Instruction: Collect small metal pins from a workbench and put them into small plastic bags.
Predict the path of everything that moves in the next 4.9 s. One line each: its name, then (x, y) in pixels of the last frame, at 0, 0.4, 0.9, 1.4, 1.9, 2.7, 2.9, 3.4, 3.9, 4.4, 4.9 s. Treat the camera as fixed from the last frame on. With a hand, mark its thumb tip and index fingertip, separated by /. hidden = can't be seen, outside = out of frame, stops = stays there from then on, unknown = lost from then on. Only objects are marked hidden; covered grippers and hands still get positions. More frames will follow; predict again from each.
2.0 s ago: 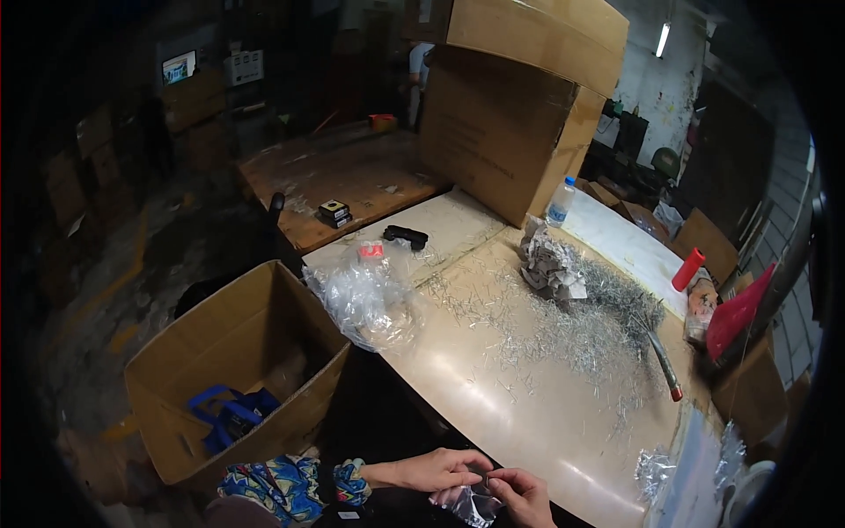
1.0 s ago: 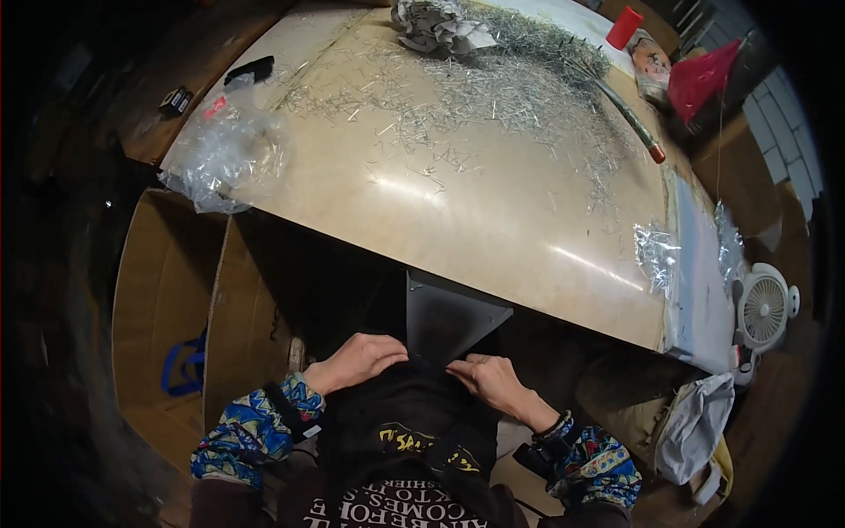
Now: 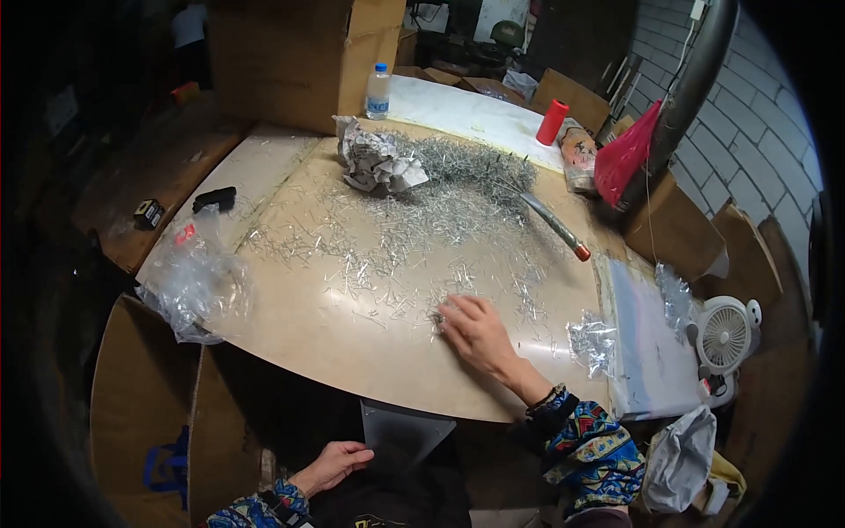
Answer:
small clear plastic bag: (378, 474) (375, 474) (384, 479) (393, 474) (390, 472) (377, 481) (374, 461) (408, 448) (406, 433) (477, 405) (611, 337)
bunch of small metal pins: (446, 314) (413, 316) (380, 311) (394, 373) (386, 463) (377, 481) (374, 461) (409, 450) (404, 435) (475, 404) (611, 336)
left hand: (367, 452)/(371, 451) (367, 453)/(377, 455) (369, 449)/(393, 452) (380, 476)/(387, 473) (390, 482)/(400, 468) (383, 497)/(401, 477) (386, 486)/(400, 468) (405, 460)/(422, 438) (411, 454)/(427, 420) (391, 454)/(406, 431) (349, 397)/(359, 382)
right hand: (445, 330)/(444, 306) (418, 336)/(417, 308) (373, 346)/(369, 316) (389, 407)/(394, 376) (417, 472)/(408, 467) (402, 502)/(387, 474) (395, 491)/(381, 454) (407, 438)/(406, 406) (416, 443)/(423, 388) (492, 380)/(499, 384) (603, 320)/(606, 315)

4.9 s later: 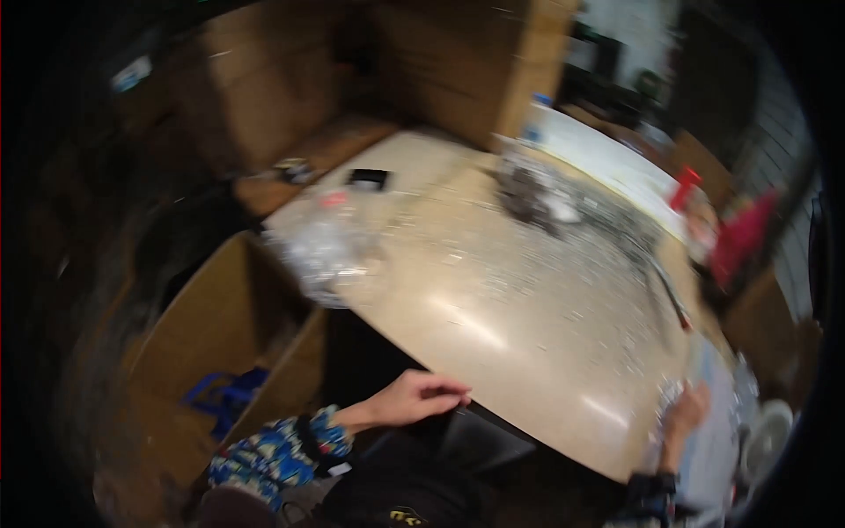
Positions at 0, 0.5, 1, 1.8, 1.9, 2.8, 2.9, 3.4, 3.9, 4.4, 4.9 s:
small clear plastic bag: hidden hidden hidden (456, 434) (456, 439) (442, 480) (438, 469) (437, 472) (437, 476) (434, 474) (431, 471)
bunch of small metal pins: hidden hidden hidden hidden hidden hidden hidden (529, 347) (524, 379) stops
left hand: (442, 398)/(454, 387) (371, 302)/(363, 284) (341, 278)/(345, 266) (437, 411)/(439, 414) (447, 439)/(448, 443) (423, 463)/(424, 454) (427, 460)/(428, 451) (425, 457)/(433, 457) (430, 449)/(446, 455) (442, 453)/(445, 462) (430, 445)/(445, 452)
right hand: (670, 385)/(674, 381) (536, 391)/(534, 375) (517, 401)/(513, 385) (486, 435)/(484, 417) (481, 447)/(479, 419) (466, 484)/(465, 476) (459, 429)/(458, 420) (511, 359)/(519, 334) (551, 358)/(553, 344) (530, 360)/(533, 341) (561, 343)/(563, 329)

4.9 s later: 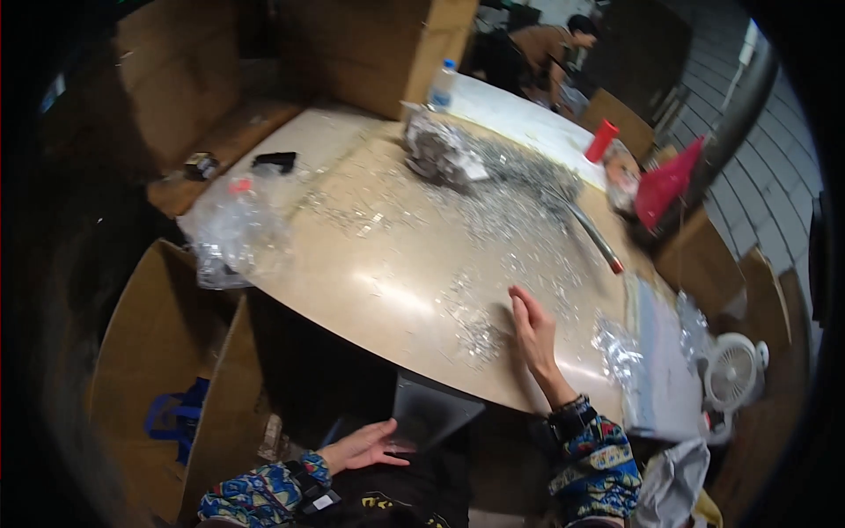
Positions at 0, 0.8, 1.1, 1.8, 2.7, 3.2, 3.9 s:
bunch of small metal pins: (479, 337) (496, 325) (510, 332) (510, 332) hidden hidden (480, 332)
left hand: (392, 420)/(410, 426) (395, 422)/(417, 432) (395, 423)/(417, 432) (397, 422)/(419, 433) (411, 413)/(427, 434) (407, 417)/(423, 435) (387, 419)/(408, 431)
right hand: (508, 306)/(509, 291) (491, 320)/(493, 303) (513, 310)/(512, 295) (535, 301)/(537, 284) (525, 294)/(530, 286) (494, 333)/(496, 311) (507, 326)/(506, 307)

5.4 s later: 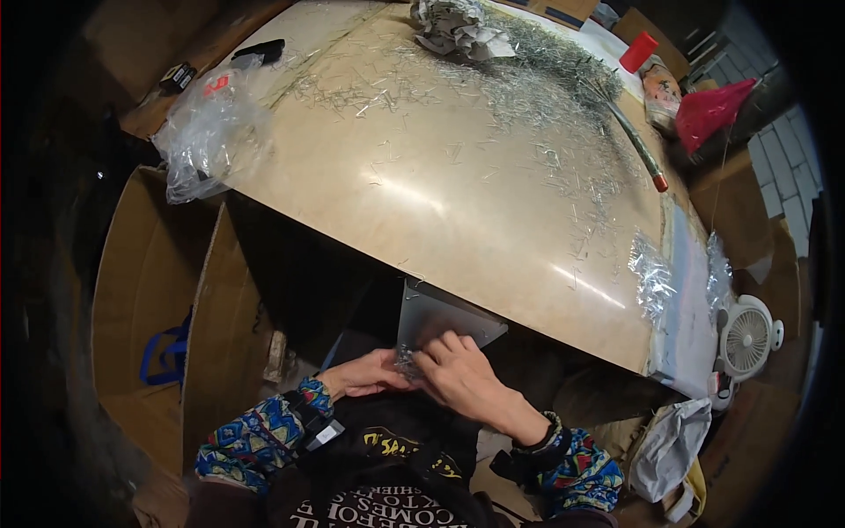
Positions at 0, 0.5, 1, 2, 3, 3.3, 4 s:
small clear plastic bag: (407, 370) (395, 373) (402, 372) (686, 283) stops
bunch of small metal pins: (407, 358) (401, 371) (410, 372) (667, 300) hidden hidden hidden
left hand: (406, 381)/(421, 364) (404, 394)/(420, 384) (408, 390)/(429, 364) (520, 272)/(531, 247) (257, 153)/(256, 142) (319, 165)/(329, 163) (424, 299)/(428, 299)
right hand: (430, 367)/(429, 350) (418, 393)/(410, 367) (418, 386)/(434, 330) (546, 278)/(574, 245) (461, 269)/(459, 246) (448, 273)/(449, 232) (459, 311)/(449, 304)

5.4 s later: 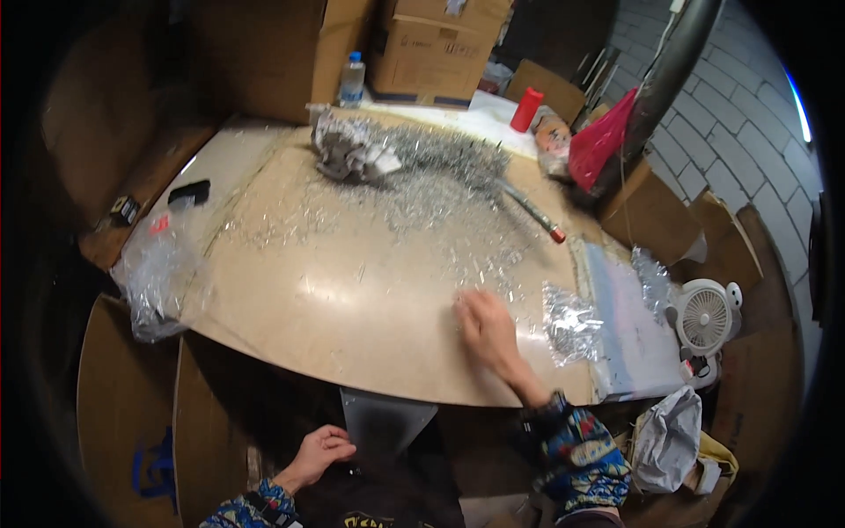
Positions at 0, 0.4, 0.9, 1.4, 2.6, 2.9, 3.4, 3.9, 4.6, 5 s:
small clear plastic bag: hidden (360, 459) (372, 465) (379, 467) (379, 464) (373, 459) (381, 470) (373, 445) (568, 323) (565, 323)
bunch of small metal pins: hidden (442, 268) (432, 321) (403, 320) (361, 450) (368, 455) (379, 470) (373, 445) (569, 323) (563, 323)
left hand: (351, 448)/(347, 438) (352, 445)/(354, 439) (352, 440)/(371, 440) (360, 450)/(380, 451) (372, 466)/(382, 462) (374, 473)/(387, 460) (378, 480)/(392, 466) (372, 466)/(385, 452) (361, 448)/(372, 434) (326, 367)/(335, 362)
right hand: (460, 311)/(465, 297) (430, 289)/(436, 268) (449, 289)/(446, 276) (398, 289)/(396, 276) (380, 422)/(365, 402) (394, 467)/(378, 459) (392, 484)/(382, 469) (383, 435)/(390, 430) (553, 322)/(557, 333) (572, 307)/(585, 292)

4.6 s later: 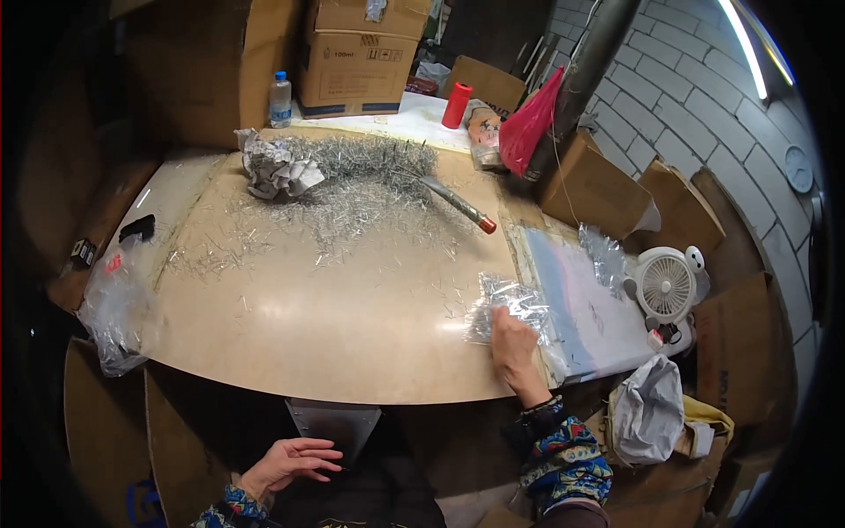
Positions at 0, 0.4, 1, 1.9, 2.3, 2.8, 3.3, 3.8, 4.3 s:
small clear plastic bag: hidden hidden hidden (258, 419) (311, 445) (351, 478) (345, 475) (340, 474) (335, 474)
left hand: (318, 460)/(330, 444) (267, 384)/(276, 377) (157, 309)/(152, 301) (237, 397)/(247, 401) (294, 424)/(299, 419) (325, 470)/(319, 471) (325, 468)/(324, 462) (327, 458)/(328, 459) (313, 459)/(321, 455)
right hand: (494, 311)/(500, 322) (514, 293)/(525, 276) (417, 339)/(411, 323) (283, 384)/(273, 376) (317, 420)/(318, 412) (363, 467)/(371, 467) (379, 472)/(369, 468) (362, 440)/(347, 431) (342, 314)/(339, 290)

